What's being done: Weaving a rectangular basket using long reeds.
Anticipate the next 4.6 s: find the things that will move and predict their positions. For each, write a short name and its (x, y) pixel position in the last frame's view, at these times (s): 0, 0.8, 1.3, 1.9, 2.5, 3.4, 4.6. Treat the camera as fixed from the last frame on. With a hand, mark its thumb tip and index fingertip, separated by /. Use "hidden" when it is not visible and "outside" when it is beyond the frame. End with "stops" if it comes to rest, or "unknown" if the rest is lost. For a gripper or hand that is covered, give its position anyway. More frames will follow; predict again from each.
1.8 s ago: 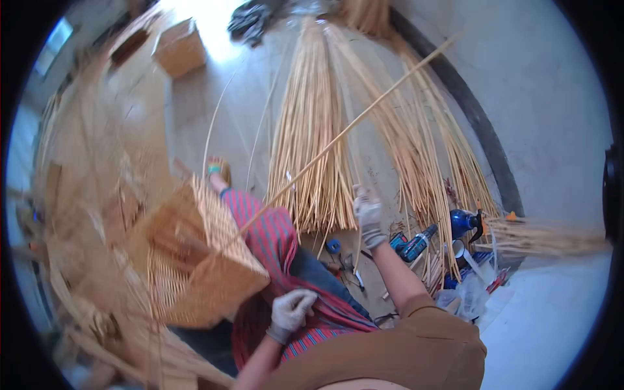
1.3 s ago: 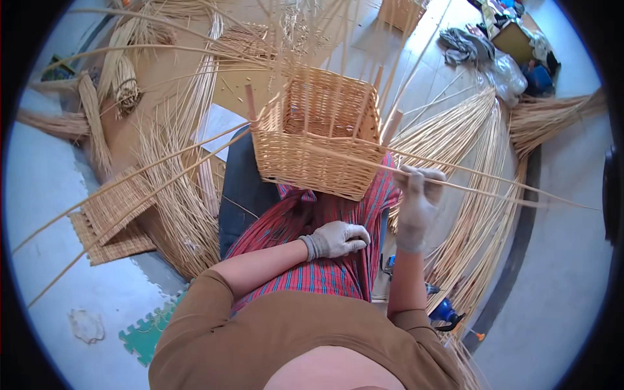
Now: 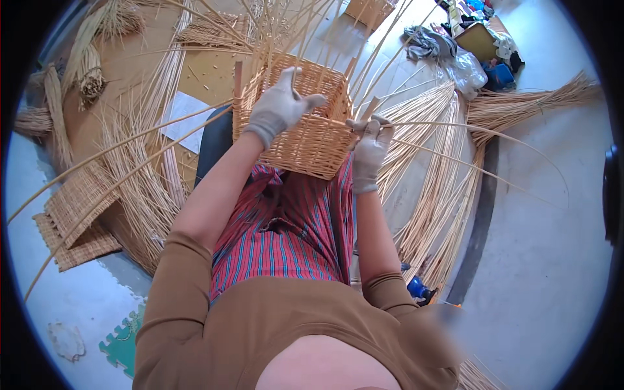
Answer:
unfinished rectangular wicker basket: (295, 119) (282, 119) (289, 116) (287, 112) (294, 113) (281, 109) (281, 109)
long thin reed: (468, 127) (384, 104) (381, 137) (425, 127) stops
long thin reed: hidden hidden hidden hidden (413, 210) (357, 178) (339, 159)
left hand: (307, 97)/(290, 84) (329, 118)/(322, 116) (345, 141)/(350, 112) (341, 132)/(346, 95) (346, 138)/(343, 97) (341, 218)/(337, 216) (313, 184)/(312, 190)
right hand: (372, 119)/(369, 116) (412, 85)/(418, 77) (398, 132)/(403, 125) (361, 230)/(374, 229) (391, 230)/(394, 227) (345, 202)/(343, 189) (423, 271)/(418, 270)

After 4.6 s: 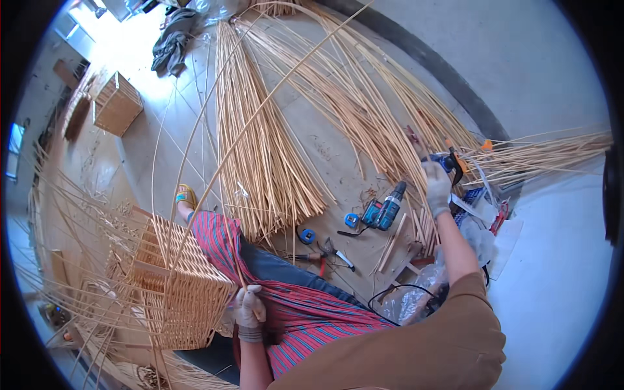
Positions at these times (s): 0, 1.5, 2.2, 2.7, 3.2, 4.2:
long thin reed: (232, 249) (231, 254) (232, 250) (234, 252) (276, 266) hidden
long thin reed: hidden (422, 78) (415, 116) (411, 136) (358, 133) (189, 210)
left hand: (246, 293)/(255, 289) (245, 290)/(255, 286) (249, 287)/(258, 283) (248, 288)/(257, 284) (281, 305)/(284, 297) (180, 344)/(172, 341)
right hand: (421, 165)/(418, 167) (444, 170)/(436, 175) (450, 176)/(453, 181) (430, 188)/(433, 197) (395, 194)/(392, 184) (180, 273)/(178, 268)

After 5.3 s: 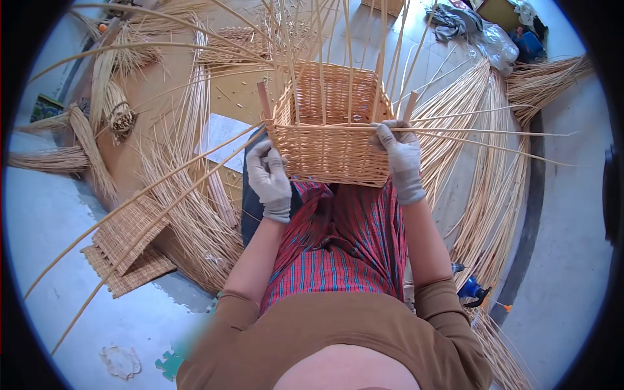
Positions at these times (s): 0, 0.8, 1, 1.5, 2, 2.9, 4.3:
unfinished rectangular wicker basket: (330, 125) (344, 131) (343, 127) (341, 129) (335, 129) (341, 128) (333, 125)
long thin reed: (473, 131) (319, 9) hidden hidden hidden hidden hidden
left hand: (279, 148)/(268, 135) (316, 117)/(312, 129) (319, 116)/(312, 127) (315, 108)/(307, 99) (367, 120)/(361, 119) (248, 167)/(254, 147) (260, 103)/(272, 86)
right hand: (382, 127)/(385, 125) (322, 60)/(320, 27) (372, 94)/(382, 74) (411, 123)/(407, 122) (383, 61)/(397, 26) (230, 236)/(206, 213) (379, 120)/(375, 113)

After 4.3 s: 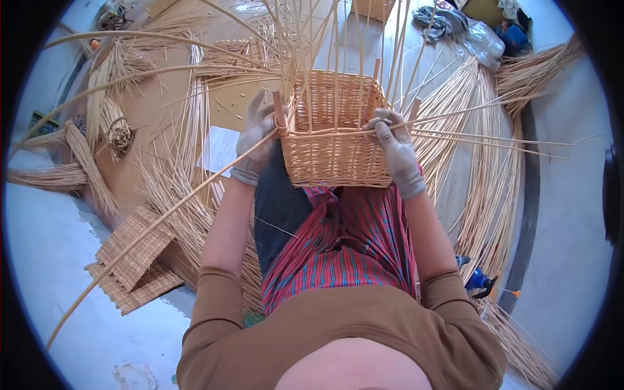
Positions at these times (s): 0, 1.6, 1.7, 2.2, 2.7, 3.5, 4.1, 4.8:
left hand: (267, 111)/(276, 95) (302, 124)/(285, 110) (295, 145)/(284, 133) (344, 116)/(338, 132) (371, 121)/(367, 118) (404, 147)/(402, 104) (389, 140)/(399, 106) (402, 78)/(395, 64)
right hand: (381, 122)/(376, 115) (382, 122)/(373, 120) (385, 123)/(382, 121) (353, 54)/(357, 27) (448, 145)/(448, 142) (447, 107)/(445, 103) (385, 150)/(385, 134) (384, 118)/(402, 115)

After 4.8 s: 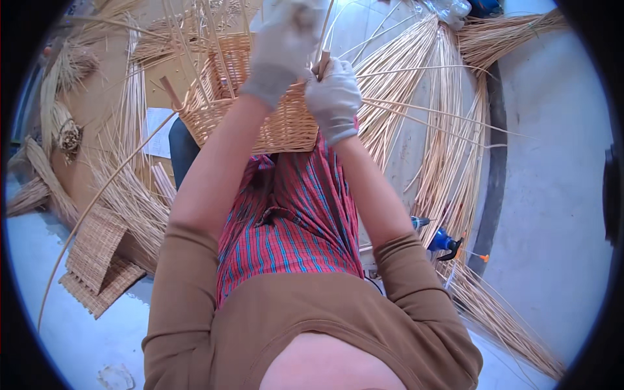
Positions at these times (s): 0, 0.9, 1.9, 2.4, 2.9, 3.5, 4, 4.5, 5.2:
unfinished rectangular wicker basket: (252, 97) (264, 92) (263, 89) (251, 95) (247, 95) (254, 96) (248, 96) (258, 96) (251, 92)
left hand: (314, 24)/(308, 11) (203, 119)/(192, 102) (197, 123)/(189, 116) (226, 92)/(230, 92) (236, 83)/(224, 86) (280, 75)/(274, 82) (276, 80)/(266, 82) (136, 161)/(161, 133) (177, 88)/(180, 78)
right hand: (303, 73)/(325, 68) (201, 32)/(232, 27) (194, 56)/(185, 70) (287, 79)/(297, 69) (302, 68)/(304, 54) (319, 44)/(336, 22) (309, 89)/(313, 63) (160, 232)/(134, 219) (285, 80)/(282, 73)

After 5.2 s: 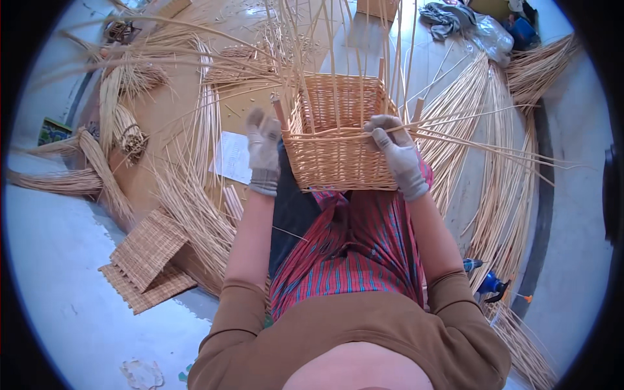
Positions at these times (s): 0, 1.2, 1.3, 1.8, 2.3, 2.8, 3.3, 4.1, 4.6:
unfinished rectangular wicker basket: (346, 134) (351, 136) (343, 134) (349, 138) (343, 141) (336, 133) (338, 133) (361, 128) (344, 133)
left hand: (275, 119)/(275, 109) (345, 123)/(339, 133) (343, 122)/(338, 134) (351, 99)/(341, 90) (397, 123)/(387, 101) (402, 136)/(405, 112) (400, 71)/(393, 60) (292, 125)/(281, 122) (286, 129)/(292, 123)
right hand: (377, 126)/(374, 119) (370, 81)/(374, 57) (380, 71)/(382, 45) (446, 120)/(451, 117) (460, 70)/(466, 55) (397, 144)/(393, 121) (393, 116)/(409, 111) (282, 59)/(299, 51) (337, 94)/(327, 111)

